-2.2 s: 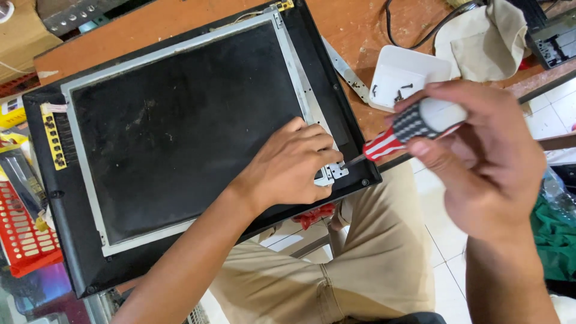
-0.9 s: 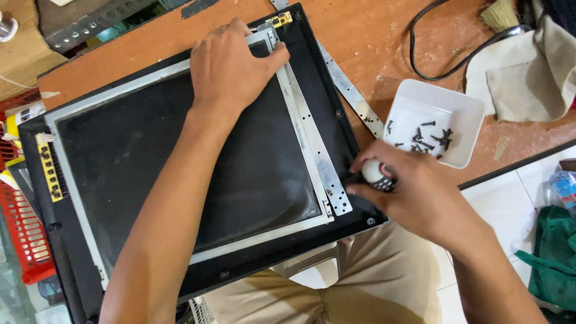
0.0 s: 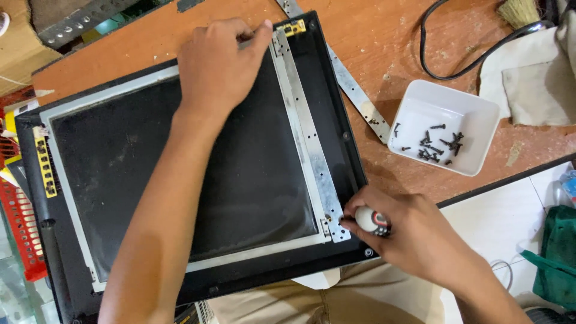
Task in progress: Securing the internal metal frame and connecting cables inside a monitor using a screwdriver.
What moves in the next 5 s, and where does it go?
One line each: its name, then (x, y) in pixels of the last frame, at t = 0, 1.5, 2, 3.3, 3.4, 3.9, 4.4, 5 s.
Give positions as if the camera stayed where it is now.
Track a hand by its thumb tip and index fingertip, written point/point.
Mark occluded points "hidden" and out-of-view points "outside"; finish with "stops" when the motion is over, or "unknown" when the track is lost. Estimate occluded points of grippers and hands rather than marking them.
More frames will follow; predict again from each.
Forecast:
flag-patterned screwdriver: (373, 221) (360, 237) (388, 189) (358, 181) (359, 181) (359, 180) (361, 184) (365, 184)
silver-framed LCD panel: (184, 171) (178, 177) (180, 178) (177, 177) (179, 177) (178, 175) (179, 176) (173, 171)
perforated metal bracket strip: (311, 140) (310, 153) stops
left hand: (265, 28)/(239, 60) (289, 43)/(278, 56) (288, 42)/(275, 59) (290, 40)/(276, 60) (290, 40)/(276, 60) (282, 41)/(290, 41) (282, 39)/(287, 48) (297, 272)/(298, 219)
right hand: (346, 226)/(349, 216) (335, 245)/(343, 231) (348, 198)/(343, 174) (324, 189)/(322, 160) (324, 189)/(322, 162) (325, 189)/(324, 165) (327, 191)/(325, 169) (332, 192)/(329, 167)

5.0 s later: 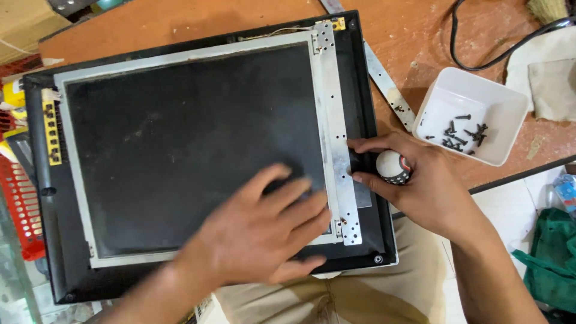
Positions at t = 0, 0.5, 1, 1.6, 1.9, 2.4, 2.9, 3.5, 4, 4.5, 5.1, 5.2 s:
flag-patterned screwdriver: (393, 168) (391, 167) (391, 166) (391, 166) (393, 168) (394, 166) (393, 166) (394, 166) (393, 167) (392, 162) (373, 102) (374, 89)
silver-framed LCD panel: (200, 147) (202, 155) (201, 152) (200, 155) (202, 156) (204, 158) (204, 157) (206, 156) (206, 153) (203, 152) (208, 154) (207, 155)
left hand: (323, 254)/(325, 202) (296, 243)/(289, 259) (282, 224)/(295, 243) (313, 243)/(333, 205) (332, 242)/(336, 214) (330, 255)/(341, 229) (324, 251)/(340, 231) (326, 251)/(342, 228) (333, 243)/(335, 230) (299, 79)/(307, 55) (304, 51)/(293, 41) (301, 51)/(291, 40)
right hand: (358, 176)/(356, 151) (358, 175)/(356, 150) (358, 174)/(356, 150) (359, 173)/(356, 150) (359, 173)/(358, 151) (358, 172)/(358, 152) (358, 172)/(360, 155) (359, 171)/(364, 160) (359, 172)/(364, 160) (357, 168)/(365, 153) (342, 110)/(344, 74) (344, 98)/(348, 60)

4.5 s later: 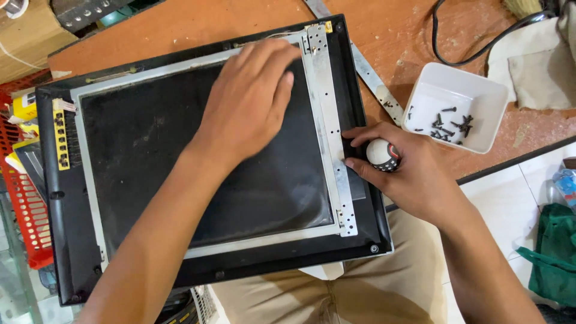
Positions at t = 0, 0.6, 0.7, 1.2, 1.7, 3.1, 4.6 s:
flag-patterned screwdriver: (383, 155) (362, 99) (363, 86) (354, 75) (347, 85) outside outside
white plastic screw tub: (455, 109) (459, 103) (458, 98) (457, 85) (465, 78) (472, 53) (472, 53)
left hand: (292, 79)/(299, 57) (297, 55)/(286, 45) (294, 55)/(285, 45) (289, 47)/(292, 40) (287, 45)/(291, 40) (284, 39)/(297, 32) (289, 42)/(308, 39)
right hand: (350, 162)/(357, 148) (334, 108)/(334, 75) (335, 96)/(338, 61) (331, 88)/(322, 56) (329, 95)/(315, 61) outside outside

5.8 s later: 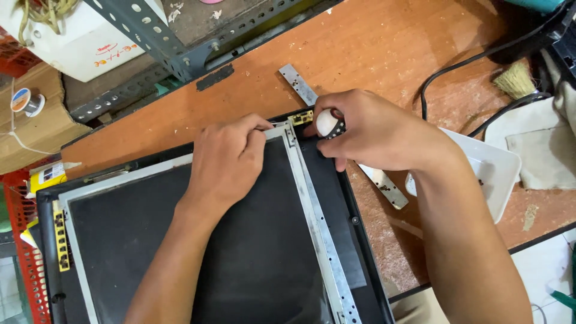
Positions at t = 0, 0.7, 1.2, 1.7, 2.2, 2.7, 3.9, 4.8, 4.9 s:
flag-patterned screwdriver: (330, 124) (311, 134) (316, 124) (307, 146) (304, 130) (303, 130) (313, 117) (310, 105) (311, 104)
white plastic screw tub: (471, 174) (468, 173) (461, 169) (458, 170) (445, 165) (446, 165) (448, 172) (453, 174) (452, 175)
left hand: (252, 133)/(273, 134) (240, 123)/(267, 132) (241, 120)/(268, 132) (241, 122)/(269, 132) (245, 118)/(269, 121) (253, 123)/(277, 129) (254, 121)/(278, 126) (251, 117)/(272, 122) (253, 119)/(272, 125)
right hand: (329, 151)/(314, 146) (315, 153)/(299, 145) (315, 145)/(302, 135) (319, 158)/(307, 152) (304, 147)/(296, 140) (309, 149)/(303, 140) (310, 145)/(307, 131) (312, 123)/(305, 95) (312, 124)/(305, 95)

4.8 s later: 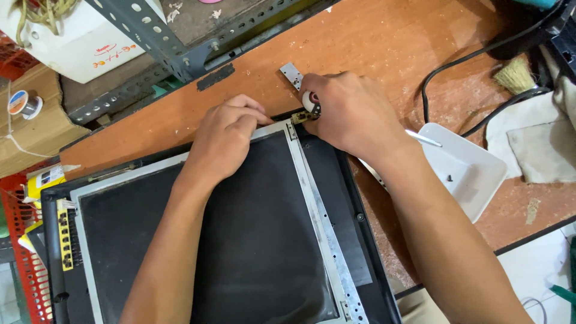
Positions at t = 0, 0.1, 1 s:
left hand: (253, 116)/(273, 121) (254, 119)/(274, 124) (264, 126)/(254, 155)

